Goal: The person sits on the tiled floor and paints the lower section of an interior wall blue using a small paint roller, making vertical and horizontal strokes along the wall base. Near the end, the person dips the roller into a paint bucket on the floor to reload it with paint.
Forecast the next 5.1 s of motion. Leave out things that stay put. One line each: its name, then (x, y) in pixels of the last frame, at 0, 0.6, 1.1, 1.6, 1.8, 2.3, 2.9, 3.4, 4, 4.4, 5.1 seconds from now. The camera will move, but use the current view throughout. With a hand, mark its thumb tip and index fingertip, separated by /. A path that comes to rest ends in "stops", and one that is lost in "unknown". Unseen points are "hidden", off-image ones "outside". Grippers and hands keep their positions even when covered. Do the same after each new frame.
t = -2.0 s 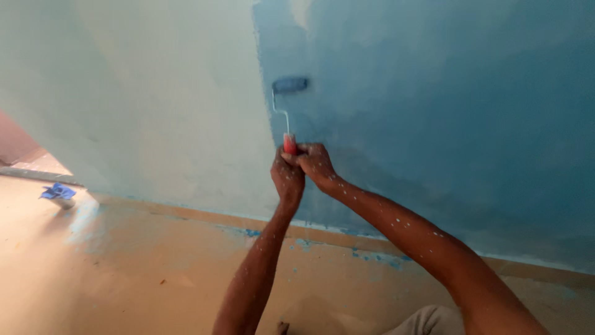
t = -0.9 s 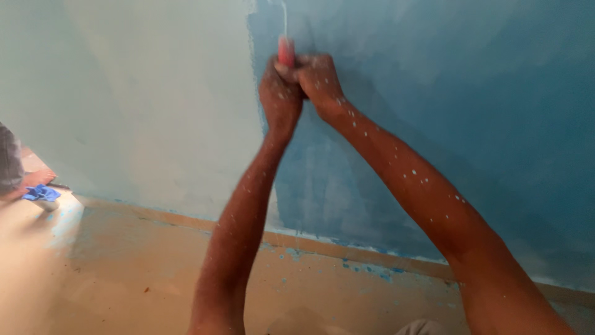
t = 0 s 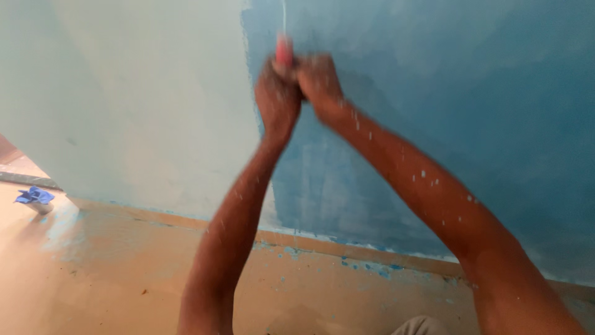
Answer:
small paint roller with red handle: (284, 15) outside (243, 30) (252, 37) (263, 99) (249, 19) (260, 80) (281, 191) (278, 217) (270, 206) (273, 246)
left hand: (290, 62)/(291, 67) (273, 12)/(270, 15) (231, 70)/(232, 65) (248, 69)/(248, 69) (263, 132)/(264, 124) (252, 28)/(253, 34) (262, 107)/(263, 106) (282, 215)/(277, 205) (283, 238)/(276, 229) (272, 231)/(267, 222) (275, 266)/(275, 261)
right hand: (277, 69)/(284, 77) (256, 4)/(255, 7) (216, 68)/(218, 74) (237, 75)/(248, 91) (253, 136)/(256, 135) (243, 26)/(249, 31) (256, 112)/(258, 115) (269, 220)/(273, 217) (264, 244)/(272, 248) (258, 235)/(264, 236) (261, 272)/(267, 271)

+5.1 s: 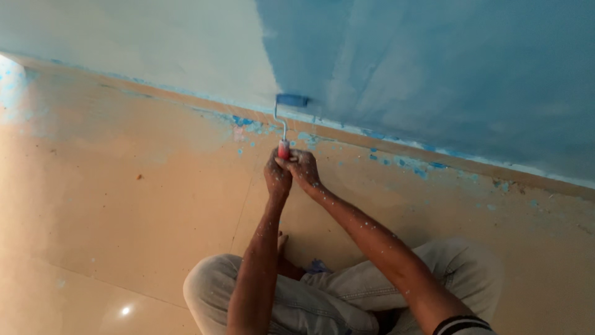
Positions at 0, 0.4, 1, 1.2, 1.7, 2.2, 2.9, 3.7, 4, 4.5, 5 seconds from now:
small paint roller with red handle: (284, 126) (304, 140) (340, 140) (329, 151) (344, 142) (356, 125) (300, 117) (313, 120) (321, 121) (353, 125) (270, 107)
left hand: (287, 150)/(287, 143) (319, 159)/(318, 155) (354, 158)/(360, 151) (360, 180)/(347, 171) (372, 177)/(348, 164) (394, 150)/(366, 141) (333, 135)/(326, 128) (347, 139)/(334, 132) (356, 141)/(339, 134) (387, 149)/(370, 139) (304, 123)/(299, 119)
right hand: (271, 156)/(279, 153) (299, 169)/(309, 166) (350, 170)/(359, 158) (337, 181)/(340, 164) (357, 160)/(346, 165) (371, 143)/(370, 140) (308, 133)/(318, 134) (320, 133)/(332, 138) (327, 135)/(338, 140) (358, 139)/(363, 139) (272, 119)/(287, 122)

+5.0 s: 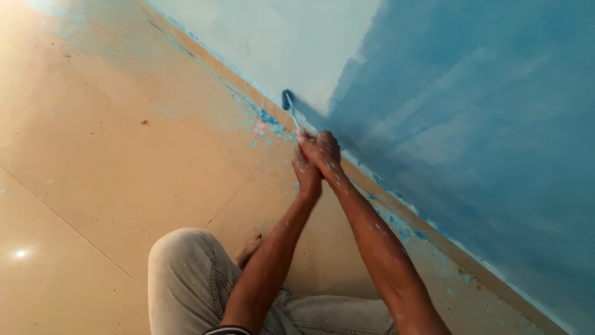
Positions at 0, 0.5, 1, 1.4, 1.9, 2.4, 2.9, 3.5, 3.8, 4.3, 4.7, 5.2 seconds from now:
small paint roller with red handle: (294, 117) (292, 121) (343, 160) (277, 108) (351, 161) (308, 122) (310, 121) (344, 145) (286, 105) (342, 147) (284, 106) (346, 155)
left hand: (317, 146)/(313, 141) (312, 149)/(307, 139) (361, 196)/(355, 183) (298, 133)/(294, 125) (376, 198)/(364, 181) (330, 142)/(323, 133) (334, 146)/(326, 137) (370, 179)/(360, 166) (310, 133)/(305, 127) (369, 187)/(359, 171) (312, 132)/(305, 124) (368, 192)/(359, 177)
right hand: (293, 129)/(302, 138) (287, 132)/(299, 138) (340, 177)/(344, 180) (274, 120)/(283, 123) (352, 177)/(355, 177) (304, 129)/(316, 131) (309, 133)/(317, 138) (344, 161)/(350, 161) (284, 119)/(293, 118) (344, 166)/(350, 168) (286, 116)/(296, 122) (342, 168)/(347, 172)

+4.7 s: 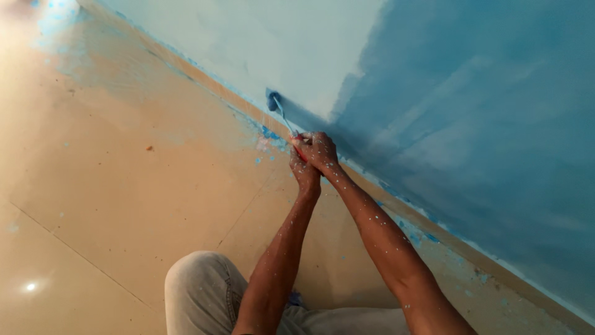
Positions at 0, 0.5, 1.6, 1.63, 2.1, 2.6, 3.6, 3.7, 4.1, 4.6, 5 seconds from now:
small paint roller with red handle: (284, 120) (350, 163) (294, 113) (299, 116) (335, 140) (339, 140) (355, 139) (330, 124) (329, 121) (299, 99) (359, 134)
left hand: (315, 143)/(307, 136) (376, 198)/(365, 183) (327, 138)/(314, 129) (333, 142)/(319, 132) (367, 169)/(355, 160) (372, 171)/(358, 159) (394, 171)/(382, 161) (366, 151)/(353, 141) (365, 147)/(351, 137) (334, 122)/(323, 116) (397, 167)/(376, 151)
right hand: (288, 130)/(298, 135) (348, 176)/(352, 180) (301, 127)/(307, 130) (308, 132)/(314, 135) (341, 159)/(345, 155) (348, 157)/(348, 156) (371, 163)/(369, 158) (347, 144)/(344, 139) (348, 142)/(345, 138) (318, 115)/(316, 110) (376, 158)/(373, 151)

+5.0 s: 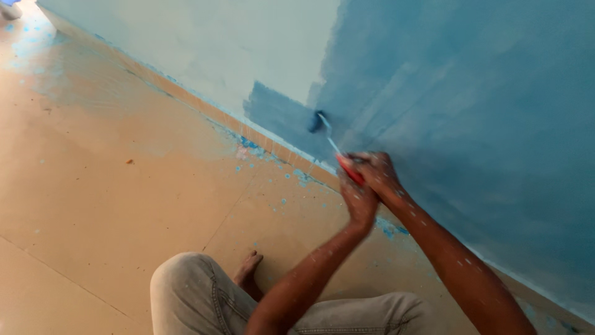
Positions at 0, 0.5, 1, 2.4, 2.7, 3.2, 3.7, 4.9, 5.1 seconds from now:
small paint roller with red handle: (330, 140) (268, 102) (329, 134) (325, 120) (323, 119) (325, 115) (278, 84) (355, 122) (346, 118)
left hand: (366, 168)/(347, 155) (307, 122)/(293, 116) (367, 166)/(348, 153) (365, 144)/(347, 135) (363, 148)/(345, 138) (366, 142)/(346, 131) (317, 107)/(300, 99) (401, 162)/(380, 144) (387, 154)/(367, 136)
right hand: (347, 160)/(344, 155) (285, 114)/(282, 110) (344, 152)/(339, 147) (345, 141)/(341, 136) (342, 140)/(338, 135) (347, 136)/(343, 131) (297, 100)/(295, 97) (373, 151)/(370, 148) (361, 144)/(360, 142)

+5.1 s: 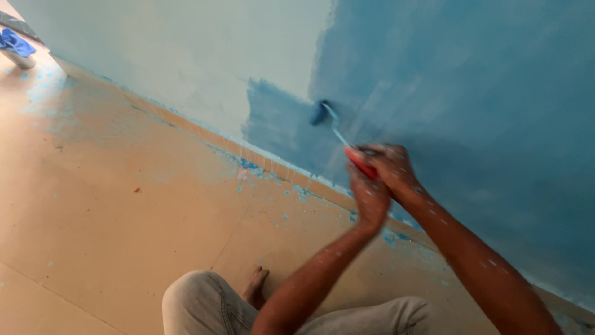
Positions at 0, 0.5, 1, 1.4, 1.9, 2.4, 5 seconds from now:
small paint roller with red handle: (337, 133) (317, 115) (276, 95) (361, 195) outside outside hidden
left hand: (379, 164)/(359, 148) (361, 139)/(339, 126) (318, 119)/(301, 109) (367, 241)/(352, 214) (323, 255)/(329, 258) (266, 239)/(263, 215) (289, 242)/(279, 220)
right hand: (354, 157)/(353, 155) (340, 130)/(336, 125) (295, 107)/(295, 105) (350, 231)/(349, 214) unknown

